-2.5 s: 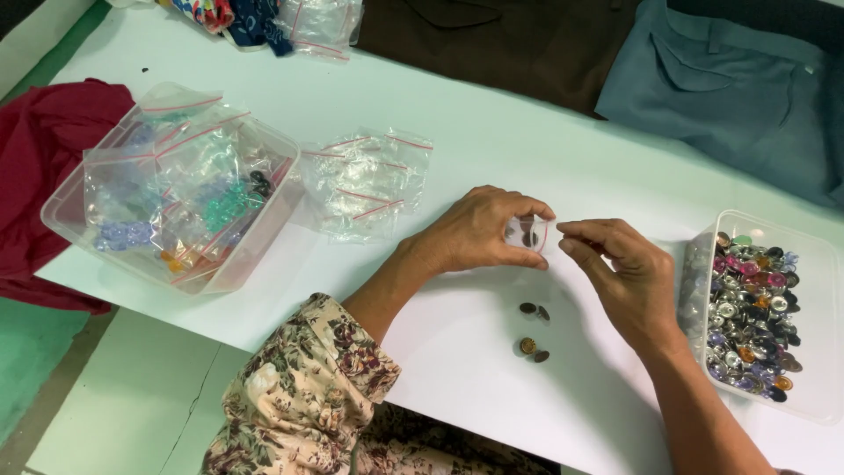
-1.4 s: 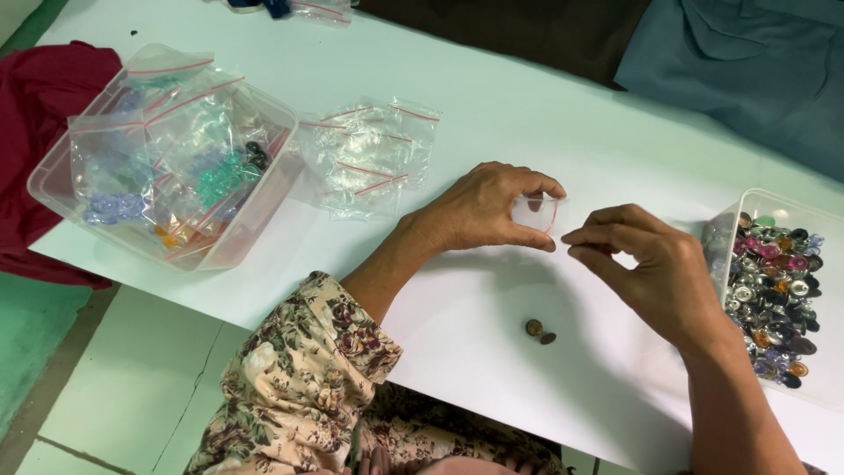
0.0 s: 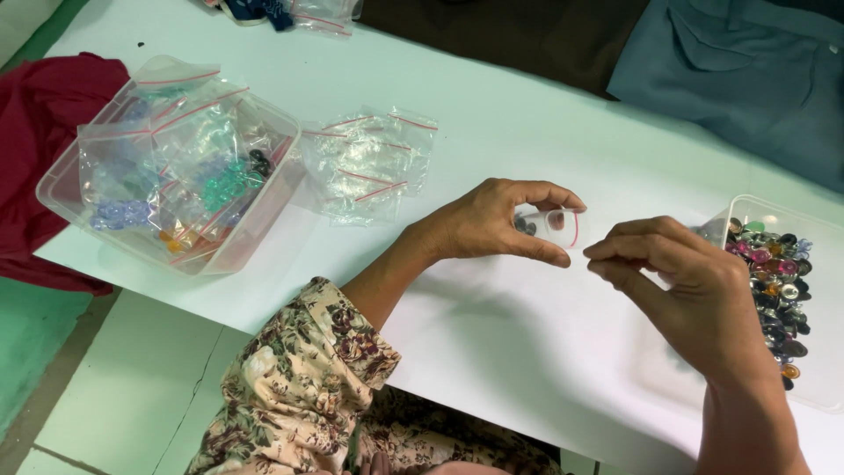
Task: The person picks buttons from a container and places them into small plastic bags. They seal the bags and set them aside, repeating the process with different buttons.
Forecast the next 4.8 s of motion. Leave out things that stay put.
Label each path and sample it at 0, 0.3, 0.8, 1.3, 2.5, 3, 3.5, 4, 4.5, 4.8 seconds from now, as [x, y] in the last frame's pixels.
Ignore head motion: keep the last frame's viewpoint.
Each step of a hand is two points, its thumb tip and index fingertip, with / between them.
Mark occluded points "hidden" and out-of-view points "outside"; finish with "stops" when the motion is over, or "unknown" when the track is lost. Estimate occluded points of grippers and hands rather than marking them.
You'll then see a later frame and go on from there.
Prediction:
small zip bag with metal buttons: [547, 227] [562, 227] [560, 231] [589, 205] [597, 206] [591, 200] [590, 191] [600, 191] [593, 183] [583, 190]
left hand: [564, 263]/[581, 216] [567, 253]/[591, 211] [575, 215]/[597, 200] [567, 236]/[560, 223] [571, 240]/[569, 219] [579, 222]/[571, 219] [580, 223]/[569, 221] [582, 238]/[581, 212] [580, 229]/[577, 215] [574, 234]/[574, 224]
right hand: [596, 268]/[593, 257] [623, 229]/[620, 212] [547, 251]/[554, 236] [569, 229]/[575, 219] [591, 221]/[589, 222] [585, 221]/[579, 210] [601, 217]/[588, 211] [592, 221]/[593, 209] [586, 226]/[590, 218] [587, 226]/[587, 216]

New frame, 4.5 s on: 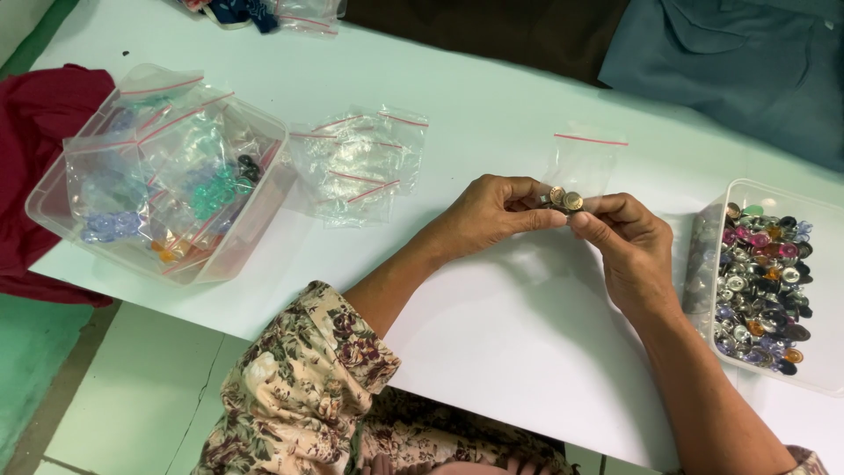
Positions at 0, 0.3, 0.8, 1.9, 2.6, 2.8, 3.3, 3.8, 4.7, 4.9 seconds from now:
small zip bag with metal buttons: [580, 173] [571, 181] [567, 183] [575, 215] [566, 233] [570, 234] [564, 219] [500, 241] [213, 93] [229, 89]
left hand: [567, 220]/[565, 206] [563, 226]/[562, 215] [565, 215]/[566, 206] [568, 228]/[566, 215] [571, 226]/[568, 220] [569, 226]/[567, 222] [553, 213]/[550, 209] [492, 236]/[490, 230] [208, 110]/[203, 102] [199, 112]/[200, 93]
right hand: [576, 216]/[580, 208] [577, 216]/[577, 206] [573, 219]/[578, 203] [576, 221]/[584, 215] [583, 226]/[583, 219] [589, 228]/[594, 230] [589, 218]/[593, 205] [537, 231]/[537, 229] [214, 124]/[216, 100] [218, 143]/[221, 112]

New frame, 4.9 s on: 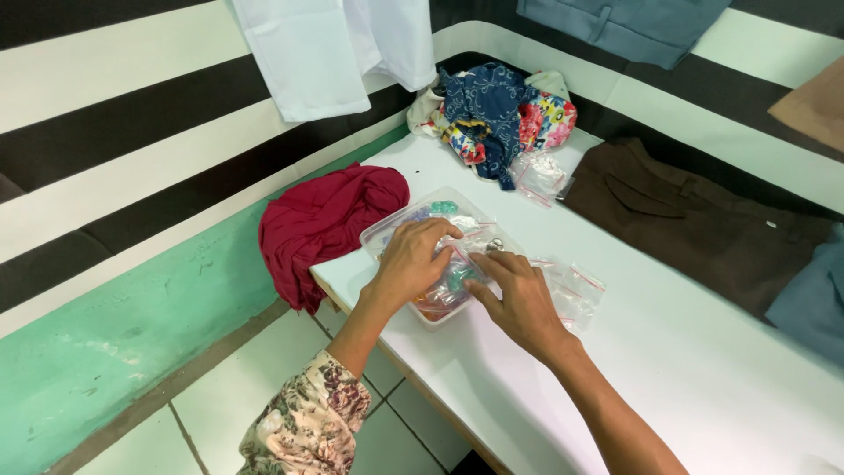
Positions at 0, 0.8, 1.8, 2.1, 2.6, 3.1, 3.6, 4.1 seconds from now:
small zip bag with metal buttons: [480, 247] [531, 295] stops
left hand: [452, 252]/[459, 241] outside outside outside outside outside [768, 461]/[762, 457] outside
right hand: [466, 282]/[471, 260] outside outside outside outside outside outside outside

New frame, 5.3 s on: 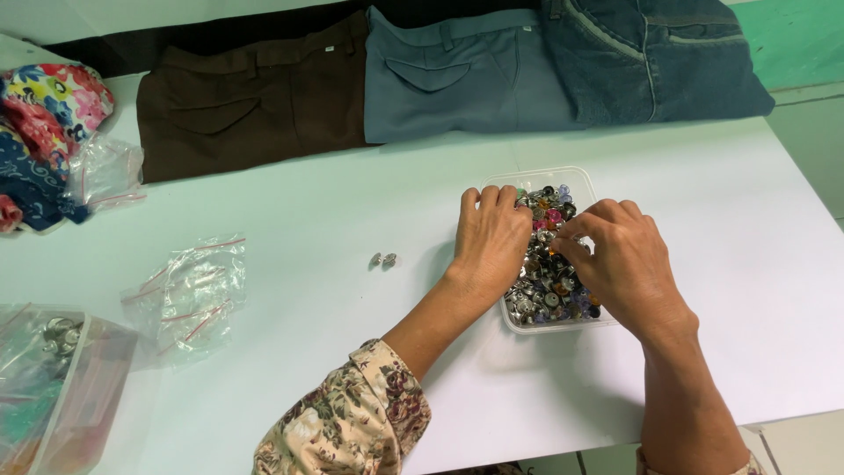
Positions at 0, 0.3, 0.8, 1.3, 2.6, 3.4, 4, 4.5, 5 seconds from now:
silver metal button: hidden hidden [441, 261] [384, 289] [381, 299] stops
silver metal button: hidden hidden [494, 246] [394, 285] [394, 296] stops
silver metal button: hidden hidden hidden hidden hidden hidden hidden [437, 310] [410, 314]
left hand: [502, 237]/[516, 228] [513, 235]/[521, 228] [431, 265]/[426, 262] [375, 292]/[373, 290] [529, 305]/[538, 302] [543, 277]/[538, 288] [523, 275]/[518, 280] [397, 317]/[396, 315] [392, 318]/[391, 313]
right hand: [559, 243]/[564, 239] [560, 238]/[563, 236] [501, 245]/[503, 238] [401, 283]/[401, 281] [562, 299]/[580, 309] [579, 271]/[565, 273] [547, 281]/[543, 268] [444, 310]/[439, 303] [409, 311]/[410, 306]

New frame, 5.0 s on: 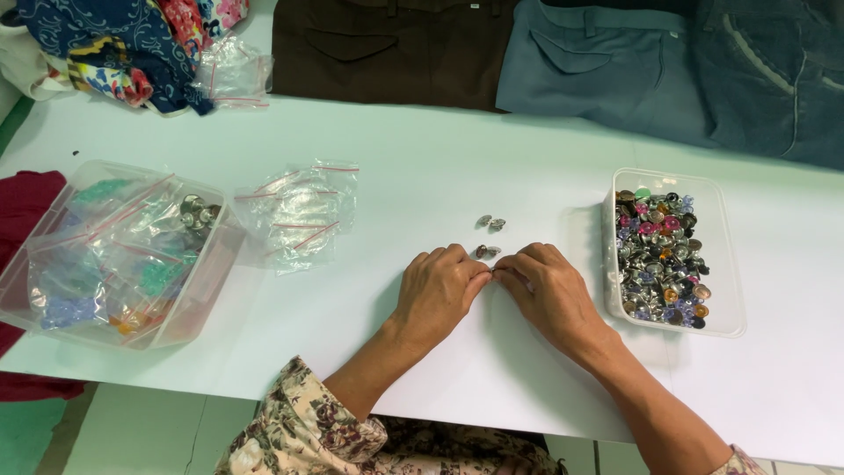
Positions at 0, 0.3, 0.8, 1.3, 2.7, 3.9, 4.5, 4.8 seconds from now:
silver metal button: [513, 272] [493, 271] stops
left hand: [484, 275]/[480, 271] [482, 273]/[480, 261] [597, 287]/[618, 292] [610, 254]/[611, 258] [644, 238]/[655, 240] [509, 284]/[508, 273] [612, 315]/[617, 330] [615, 272]/[625, 286]
right hand: [501, 273]/[502, 269] [507, 276]/[504, 265] [657, 294]/[655, 282] [657, 279]/[658, 268] [642, 276]/[645, 265] [527, 296]/[523, 285] [728, 326]/[655, 331] [717, 292]/[665, 286]

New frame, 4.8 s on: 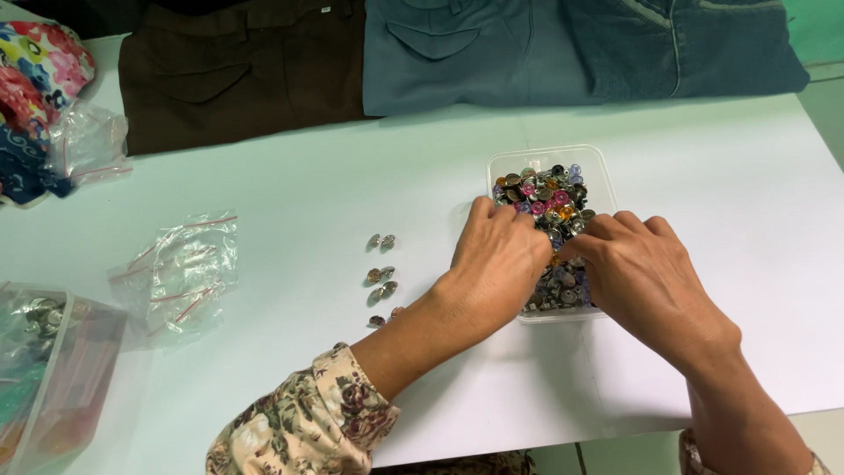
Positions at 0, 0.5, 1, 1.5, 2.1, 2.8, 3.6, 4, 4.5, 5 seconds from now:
silver metal button: hidden hidden hidden hidden [402, 333] [375, 348] stops
silver metal button: hidden hidden hidden hidden [420, 327] [406, 340] [406, 340] [406, 340] [406, 340] hidden
empty clear zip bag: hidden hidden hidden hidden hidden hidden [205, 325] [233, 330] [259, 313] [275, 282]
left hand: [511, 259]/[523, 271] [522, 253]/[533, 261] [518, 261]/[530, 266] [539, 239]/[527, 239] [397, 334]/[392, 333] [359, 338]/[358, 334] [203, 359]/[202, 349] [224, 360]/[219, 346] [237, 352]/[263, 327] [274, 263]/[303, 255]
right hand: [610, 259]/[563, 262] [587, 242]/[583, 234] [567, 244]/[566, 237] [568, 236]/[568, 228] [424, 330]/[419, 322] [398, 331]/[390, 318] [255, 339]/[250, 329] [261, 316]/[258, 308] [280, 264]/[292, 271] [319, 318]/[308, 307]

